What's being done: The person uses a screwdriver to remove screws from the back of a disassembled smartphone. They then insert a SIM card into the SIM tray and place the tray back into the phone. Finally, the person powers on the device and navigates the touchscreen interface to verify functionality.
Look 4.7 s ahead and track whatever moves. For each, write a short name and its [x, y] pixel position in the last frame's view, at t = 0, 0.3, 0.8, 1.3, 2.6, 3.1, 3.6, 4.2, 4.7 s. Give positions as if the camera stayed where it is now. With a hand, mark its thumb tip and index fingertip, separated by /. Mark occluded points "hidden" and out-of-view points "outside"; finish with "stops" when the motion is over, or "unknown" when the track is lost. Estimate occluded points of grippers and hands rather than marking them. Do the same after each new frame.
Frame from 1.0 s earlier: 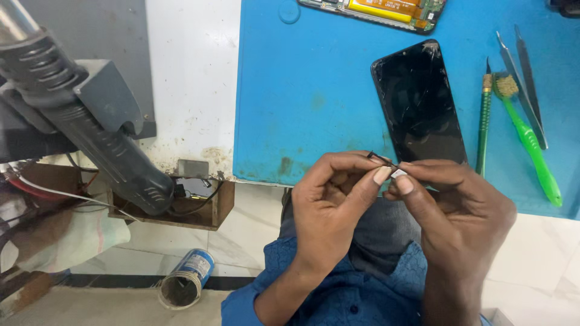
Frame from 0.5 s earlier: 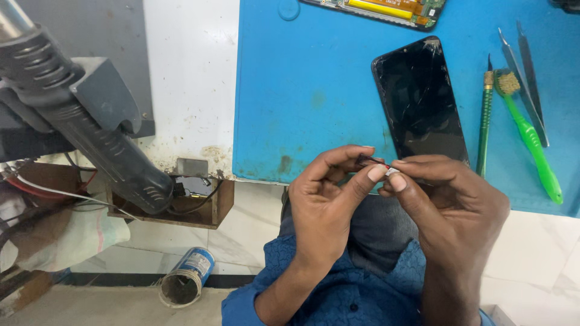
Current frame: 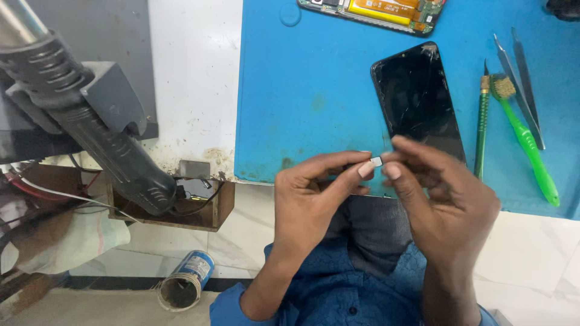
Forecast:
black smartphone with cracked screen: [419, 111] [419, 111] [416, 140] [393, 145] [388, 143] [387, 146] [380, 154] [393, 156] [404, 105]
SIM tray with white SIM card: [373, 163] [336, 111] [336, 115] [341, 116] hidden hidden hidden hidden hidden
left hand: [360, 165]/[362, 149] [330, 117]/[332, 108] [326, 116]/[331, 109] [330, 119]/[334, 110] [332, 118]/[336, 106] [328, 121]/[334, 109] [329, 125]/[341, 116] [340, 126]/[339, 81] [317, 162]/[319, 150]
right hand: [397, 159]/[411, 137] [411, 145]/[476, 93] [437, 148]/[434, 112] [419, 152]/[413, 117] [413, 155]/[415, 120] [414, 156]/[414, 127] [409, 165]/[402, 123] [417, 148]/[397, 113] [455, 72]/[371, 65]

